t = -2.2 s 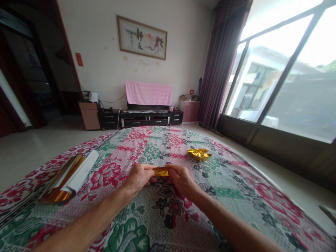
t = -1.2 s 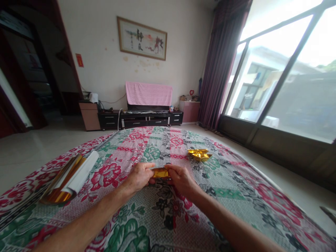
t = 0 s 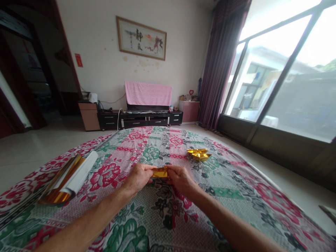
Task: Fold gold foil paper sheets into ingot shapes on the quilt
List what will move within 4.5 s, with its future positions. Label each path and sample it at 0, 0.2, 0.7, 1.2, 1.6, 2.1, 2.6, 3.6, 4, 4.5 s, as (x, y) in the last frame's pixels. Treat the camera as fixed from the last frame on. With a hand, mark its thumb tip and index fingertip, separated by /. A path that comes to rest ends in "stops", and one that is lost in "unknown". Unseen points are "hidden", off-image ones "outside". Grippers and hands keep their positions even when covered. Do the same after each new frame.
folded gold foil strip: (160, 172) (161, 172) (160, 172) (161, 173) (161, 173) (160, 173) (161, 175) (164, 179) stops
left hand: (155, 172)/(160, 168) (155, 171)/(160, 168) (155, 170)/(159, 167) (154, 172)/(159, 168) (154, 175)/(160, 171) (155, 175)/(158, 173) (155, 177)/(157, 176) (158, 179)/(160, 180) stops
right hand: (167, 170)/(159, 169) (168, 169)/(160, 168) (167, 170)/(159, 169) (168, 170)/(160, 168) (168, 171)/(160, 169) (168, 171)/(160, 170) (169, 176)/(164, 176) (170, 178)/(166, 180) stops

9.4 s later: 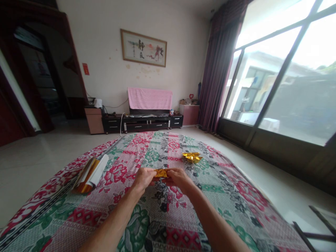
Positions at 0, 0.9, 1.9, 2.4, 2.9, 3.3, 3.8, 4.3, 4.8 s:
left hand: (156, 173)/(159, 172) (154, 166)/(156, 169) (155, 166)/(156, 164) (156, 167)/(159, 166) (157, 170)/(160, 167) (157, 173)/(161, 170) (156, 173)/(160, 173) stops
right hand: (167, 173)/(161, 173) (169, 174)/(165, 166) (169, 172)/(167, 163) (169, 169)/(164, 167) (170, 171)/(163, 170) (170, 172)/(162, 171) stops

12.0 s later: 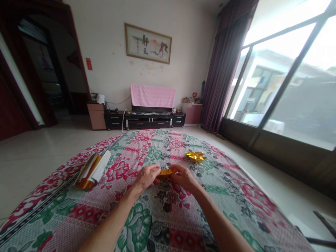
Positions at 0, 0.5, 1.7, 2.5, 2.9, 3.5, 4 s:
left hand: (160, 169)/(160, 166) (161, 172)/(163, 171) stops
right hand: (174, 175)/(169, 169) (173, 172)/(171, 172) stops

